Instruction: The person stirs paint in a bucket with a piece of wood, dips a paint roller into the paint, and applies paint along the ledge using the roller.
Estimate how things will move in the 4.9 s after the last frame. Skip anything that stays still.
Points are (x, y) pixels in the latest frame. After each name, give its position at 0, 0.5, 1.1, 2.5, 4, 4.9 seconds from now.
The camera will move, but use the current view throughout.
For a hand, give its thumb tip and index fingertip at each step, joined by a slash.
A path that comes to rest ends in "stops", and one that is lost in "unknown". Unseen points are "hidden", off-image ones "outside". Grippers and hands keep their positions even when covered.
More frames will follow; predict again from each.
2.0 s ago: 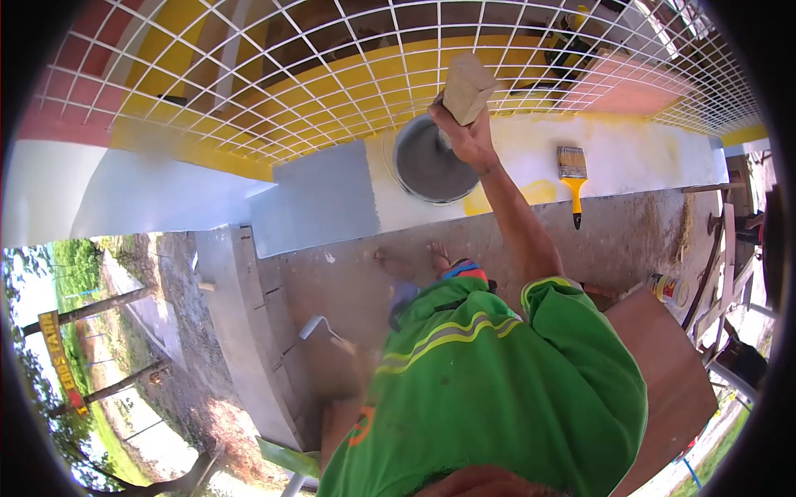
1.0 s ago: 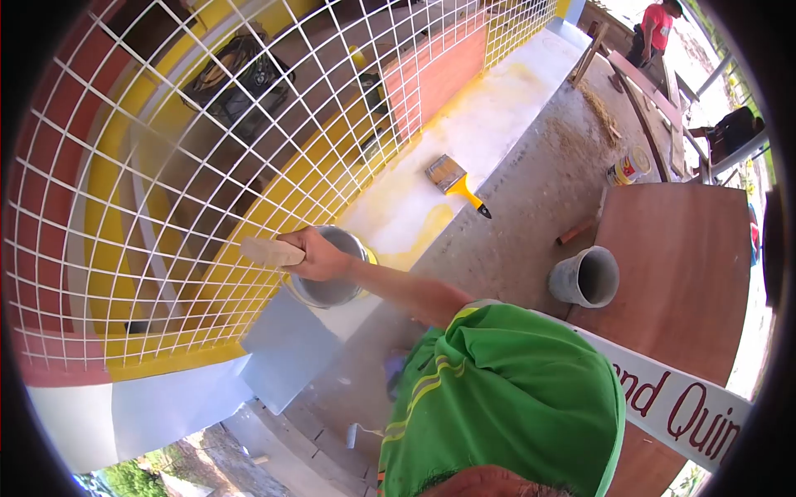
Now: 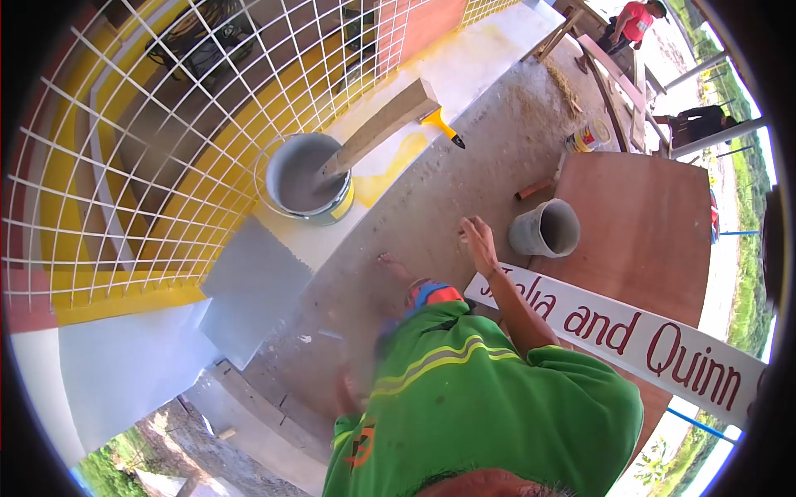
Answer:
wooden stirring stick: (377, 128) (377, 128) (377, 128) (377, 128) (256, 188) (252, 182)
small paint roller with yellow handle: (341, 349) (419, 253) (562, 167) (479, 51) (300, 142) (289, 163)
wide paintbrush with yellow handle: (437, 122) (437, 122) (437, 122) (296, 206) hidden hidden
left hand: (349, 357)/(350, 365) (420, 278)/(414, 283) (472, 154)/(461, 168) (362, 217)/(361, 216) (155, 215)/(182, 195) (160, 209)/(198, 178)
right hand: (462, 221)/(458, 225) (442, 258)/(439, 267) (563, 192)/(559, 199) (467, 100)/(467, 108) (298, 103)/(291, 113) (279, 127)/(275, 132)

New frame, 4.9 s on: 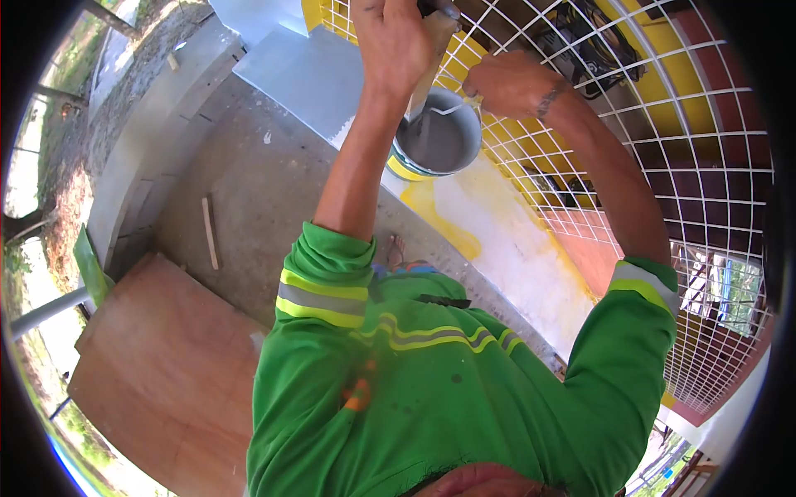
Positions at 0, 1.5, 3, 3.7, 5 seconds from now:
wooden stirring stick: (428, 62) (430, 55) (424, 59) (421, 57) (415, 138)
small paint roller with yellow handle: (450, 109) (462, 113) (463, 130) (467, 129) (488, 205)
left hand: outside outside outside outside (330, 348)/(332, 343)
right hand: (491, 100)/(486, 95) (511, 115)/(504, 109) (504, 136)/(506, 138) (522, 154)/(518, 139) (504, 244)/(486, 245)

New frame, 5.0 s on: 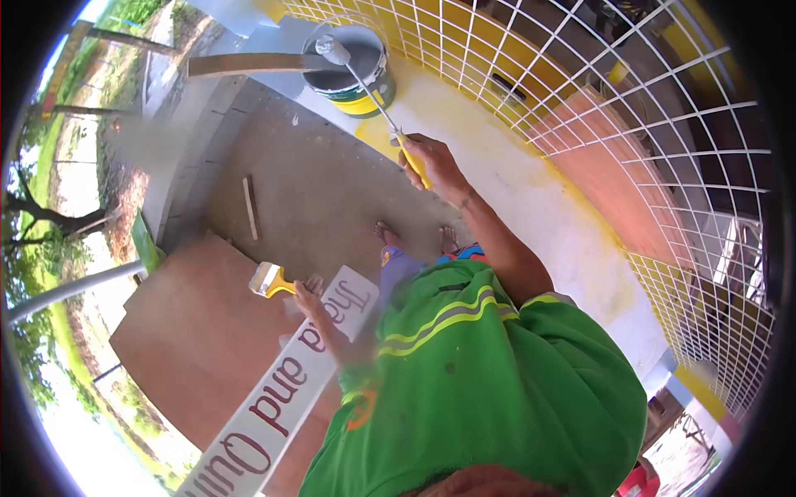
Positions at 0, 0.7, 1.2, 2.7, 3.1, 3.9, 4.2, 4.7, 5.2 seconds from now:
small paint roller with yellow handle: (376, 102) (462, 156) (527, 215) (509, 177) (542, 232) (533, 246) (457, 187) (518, 234) (628, 338)
wide paintbrush with yellow handle: (275, 282) (357, 317) (398, 340) (431, 355) (434, 343) (436, 359) (417, 352) (429, 353) (471, 369)
left hand: (294, 282)/(303, 280) (377, 325)/(383, 326) (411, 350)/(417, 352) (443, 360)/(449, 361) (447, 351)/(452, 351) (450, 362)/(455, 364) (431, 356)/(437, 357) (444, 358)/(449, 359) (483, 375)/(484, 375)
right hand: (408, 141)/(396, 148) (488, 197)/(465, 193) (550, 252)/(547, 244) (535, 205)/(535, 197) (564, 260)/(565, 244) (560, 277)/(559, 262) (486, 210)/(487, 197) (544, 263)/(546, 251) (637, 365)/(639, 355)

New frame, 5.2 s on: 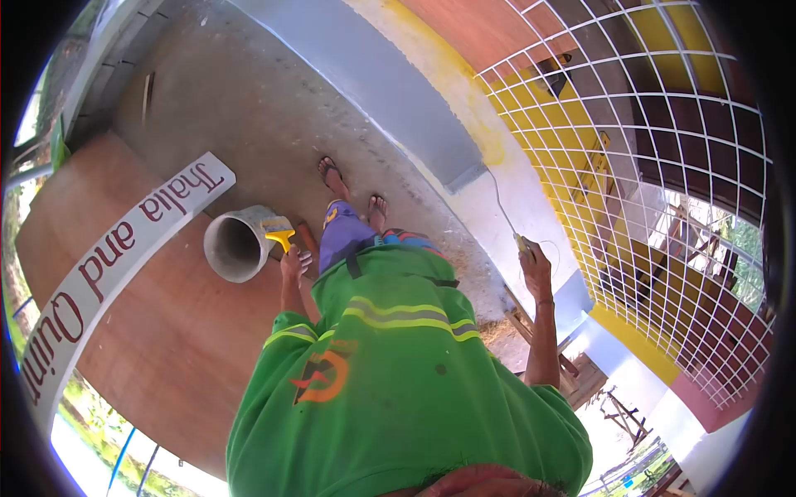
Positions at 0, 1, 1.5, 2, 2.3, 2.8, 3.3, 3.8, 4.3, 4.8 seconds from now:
small paint roller with yellow handle: (500, 205) (490, 219) (325, 40) outside (382, 45) (540, 226) (413, 51) (498, 179) (479, 189) (527, 267)
wide paintbrush with yellow handle: (280, 235) (285, 242) (244, 245) (237, 242) (246, 239) (280, 232) (268, 250) (279, 235) (288, 238) (290, 245)
left hand: (294, 243)/(301, 249) (297, 250)/(304, 257) (257, 250)/(267, 254) (251, 249)/(261, 251) (260, 246)/(270, 249) (293, 243)/(300, 249) (281, 255)/(290, 260) (291, 246)/(299, 250) (299, 247)/(305, 252) (301, 253)/(307, 259)
right hand: (519, 250)/(522, 236) (511, 264)/(513, 250) (353, 73)/(357, 62) outside (417, 80)/(421, 70) (556, 264)/(556, 254) (442, 92)/(446, 80) (523, 225)/(523, 215) (511, 242)/(512, 230) (543, 305)/(543, 296)

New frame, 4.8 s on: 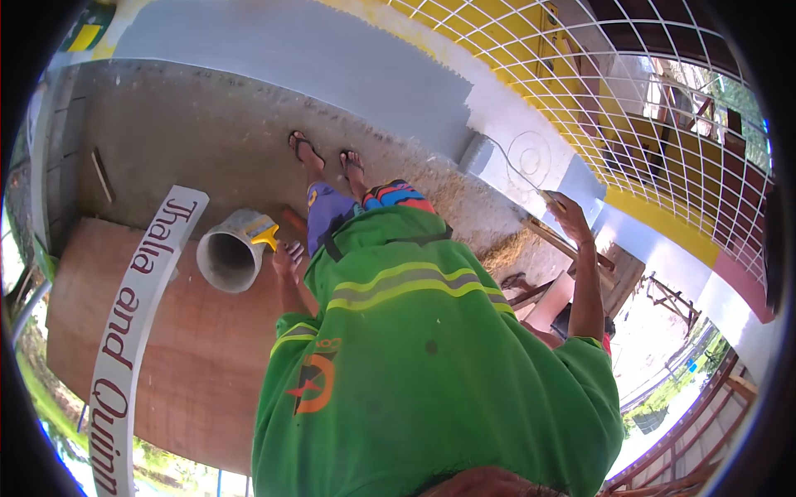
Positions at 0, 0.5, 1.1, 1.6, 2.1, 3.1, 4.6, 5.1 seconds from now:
small paint roller with yellow handle: (514, 166) (506, 158) (522, 169) (562, 202) (562, 198) (581, 171) (559, 196) (565, 201)
wide paintbrush with yellow handle: (265, 236) (257, 233) (262, 237) (267, 227) (255, 235) (384, 119) (387, 177) (401, 180)
left hand: (277, 240)/(287, 242) (270, 238)/(278, 241) (272, 243)/(280, 245) (276, 233)/(282, 238) (268, 238)/(271, 242) (372, 166)/(362, 163) (408, 221)/(398, 221) (417, 226)/(407, 227)
right hand: (546, 204)/(543, 194) (543, 193)/(541, 182) (560, 204)/(558, 193) (588, 232)/(587, 223) (591, 232)/(590, 223) (605, 214)/(608, 205) (583, 221)/(583, 211) (588, 226)/(588, 216)

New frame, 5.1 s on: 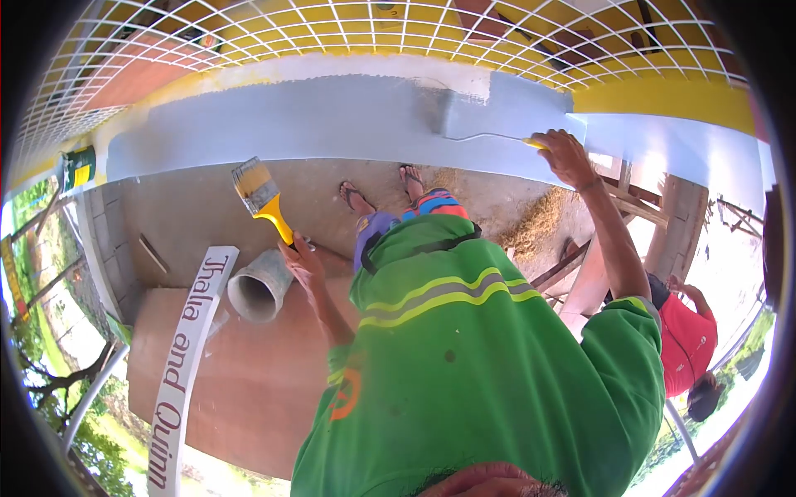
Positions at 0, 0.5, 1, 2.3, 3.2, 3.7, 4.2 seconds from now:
small paint roller with yellow handle: (488, 134) (364, 153) (537, 183) (411, 116) (367, 127) (154, 165) (100, 189)
wide paintbrush with yellow handle: (265, 201) (246, 231) (263, 197) (258, 236) (247, 258) (185, 234) (193, 252)
left hand: (295, 234)/(295, 237) (281, 253)/(282, 253) (292, 229)/(295, 231) (294, 256)/(297, 258) (276, 271)/(281, 273) (204, 258)/(206, 262) (208, 270)/(213, 272)
right hand: (540, 153)/(533, 139) (424, 163)/(415, 149) (581, 198)/(577, 186) (477, 126)/(468, 113) (422, 131)/(411, 116) (175, 159)/(173, 150) (113, 191)/(115, 177)

